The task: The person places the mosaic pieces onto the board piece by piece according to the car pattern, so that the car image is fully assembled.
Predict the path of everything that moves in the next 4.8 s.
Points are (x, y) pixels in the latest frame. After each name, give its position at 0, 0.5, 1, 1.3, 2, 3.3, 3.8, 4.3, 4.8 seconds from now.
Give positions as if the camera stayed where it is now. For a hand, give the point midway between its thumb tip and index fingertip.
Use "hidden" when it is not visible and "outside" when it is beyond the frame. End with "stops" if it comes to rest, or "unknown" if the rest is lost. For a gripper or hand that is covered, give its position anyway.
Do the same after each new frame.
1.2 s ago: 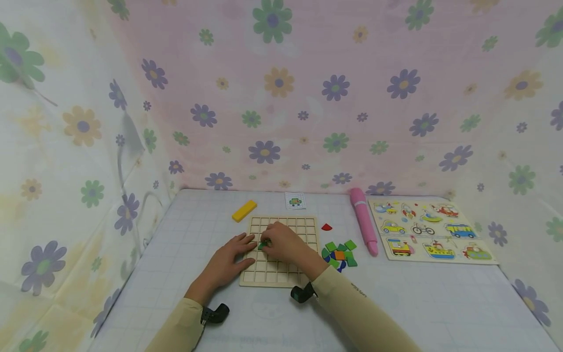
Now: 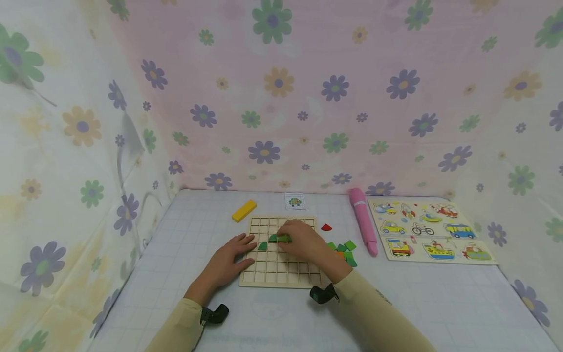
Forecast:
light green square piece: (332, 245) (332, 245) (332, 245) (332, 245) (330, 246) (326, 240) (321, 238) (315, 237) (310, 237)
right hand: (282, 243) (303, 236) (321, 235) (329, 237) (337, 245) (332, 243) (327, 240) (320, 240) (315, 240)

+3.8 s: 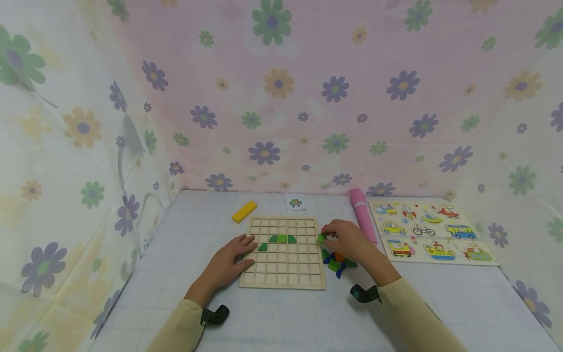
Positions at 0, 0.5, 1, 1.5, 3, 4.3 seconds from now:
light green square piece: (321, 239) (315, 238) (310, 238) (301, 237) (274, 243) (271, 247)
right hand: (327, 240) (321, 241) (315, 240) (306, 240) (279, 246) (276, 250)

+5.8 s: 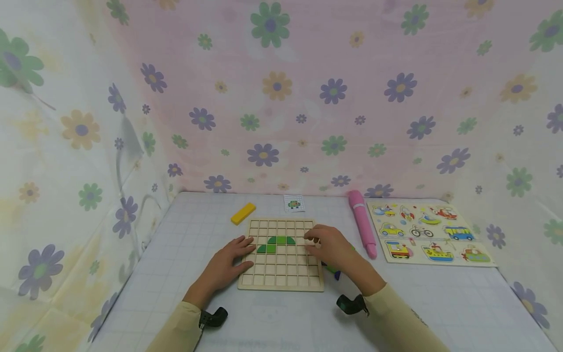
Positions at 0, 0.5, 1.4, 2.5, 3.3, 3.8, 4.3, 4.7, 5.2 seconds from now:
orange square piece: hidden hidden (339, 258) (338, 257) (338, 253) (331, 248) (320, 242) (309, 240) (297, 238)
right hand: (310, 246) (327, 246) (342, 255) (341, 259) (340, 256) (333, 251) (324, 247) (312, 244) (301, 243)

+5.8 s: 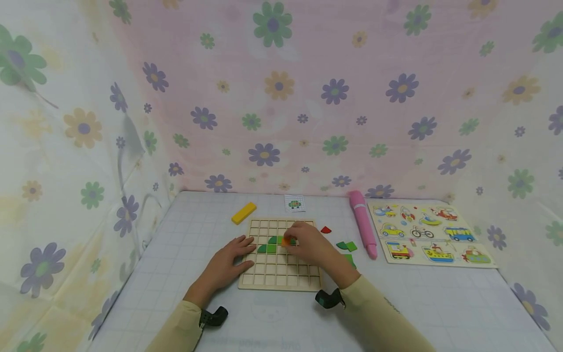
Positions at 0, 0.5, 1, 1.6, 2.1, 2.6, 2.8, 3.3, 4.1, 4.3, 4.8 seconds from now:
right hand: (289, 246) (285, 249) (285, 250) (284, 251) (290, 248) (305, 239) (308, 236) (320, 229) (331, 231) stops

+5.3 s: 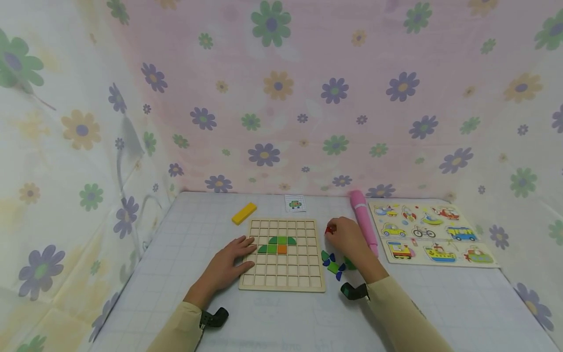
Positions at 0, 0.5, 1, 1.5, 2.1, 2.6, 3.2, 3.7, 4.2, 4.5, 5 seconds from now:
red quarter-circle piece: (331, 229) (325, 232) (316, 236) (308, 238) (298, 244) (294, 248) stops
right hand: (333, 232) (327, 235) (319, 239) (310, 242) (299, 247) (295, 252) (295, 253) (295, 253) (304, 244) (325, 236) (354, 247)

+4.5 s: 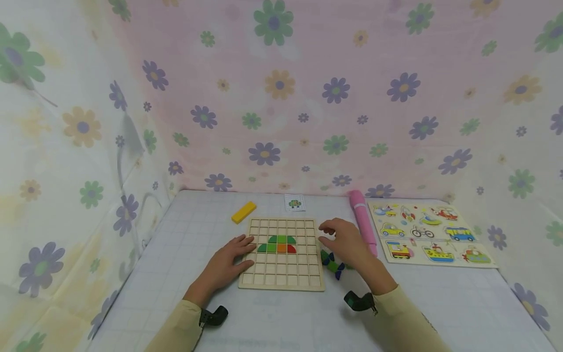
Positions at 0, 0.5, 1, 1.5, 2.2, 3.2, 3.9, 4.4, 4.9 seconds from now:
dark green mosaic piece: (351, 265) (351, 265) (351, 265) (351, 265) (350, 263) (347, 257) (334, 251) (322, 244) (310, 241)
right hand: (325, 236) (353, 247) (357, 262) (354, 269) (354, 268) (351, 259) (337, 253) (325, 246) (314, 243)

